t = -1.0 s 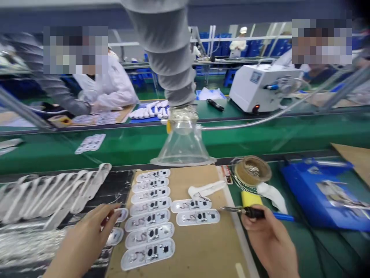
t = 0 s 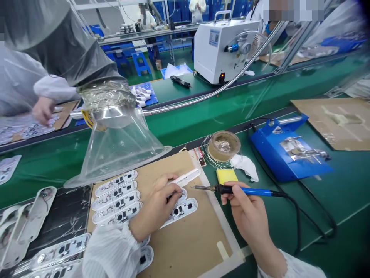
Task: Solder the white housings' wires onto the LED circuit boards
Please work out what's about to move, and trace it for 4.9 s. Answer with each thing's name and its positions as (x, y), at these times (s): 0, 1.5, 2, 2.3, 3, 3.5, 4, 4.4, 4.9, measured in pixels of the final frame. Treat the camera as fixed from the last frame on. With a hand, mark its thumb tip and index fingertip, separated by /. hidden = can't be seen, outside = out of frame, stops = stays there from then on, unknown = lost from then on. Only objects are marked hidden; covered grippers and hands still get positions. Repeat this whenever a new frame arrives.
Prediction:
blue soldering iron: (240, 191) (235, 196) (234, 194) (234, 194) (228, 197) (227, 198) (228, 201) stops
right hand: (234, 185)/(225, 186) (228, 193)/(224, 190) (229, 191)/(224, 188) (229, 191)/(224, 189) (218, 193)/(216, 192) (218, 194)/(214, 194) (218, 197)/(214, 196) (220, 195)/(215, 195) (221, 195)/(217, 195)

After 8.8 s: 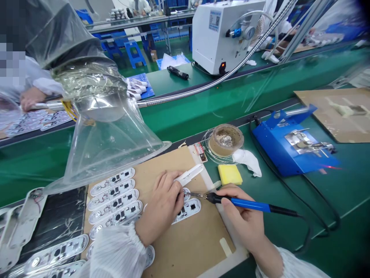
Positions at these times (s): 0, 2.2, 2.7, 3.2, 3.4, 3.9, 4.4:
blue soldering iron: (234, 202) hidden hidden (239, 204) (244, 204) (257, 205) (254, 204)
oval LED circuit board: (57, 253) (51, 274) (53, 275) (35, 277) (32, 264) (173, 182) (178, 198)
oval LED circuit board: (61, 271) outside outside outside (38, 276) (177, 193) (181, 210)
white wired housing: (188, 175) outside stops
left hand: (180, 189)/(183, 195) outside/(47, 266) outside outside outside (165, 185)/(170, 188) (170, 204)/(172, 207)

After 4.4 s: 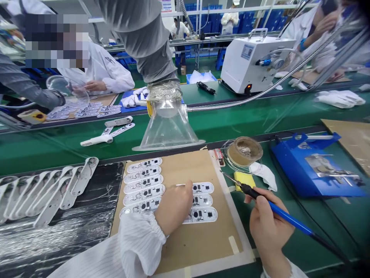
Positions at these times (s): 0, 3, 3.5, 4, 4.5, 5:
blue soldering iron: (267, 203) hidden hidden hidden (219, 196) (221, 198)
oval LED circuit board: (197, 188) (190, 197) stops
oval LED circuit board: (197, 200) (191, 206) stops
white wired housing: (83, 177) (72, 185) (113, 187) (164, 190) (192, 192) (195, 191)
left hand: (188, 192)/(189, 196) (94, 179)/(104, 167) unknown

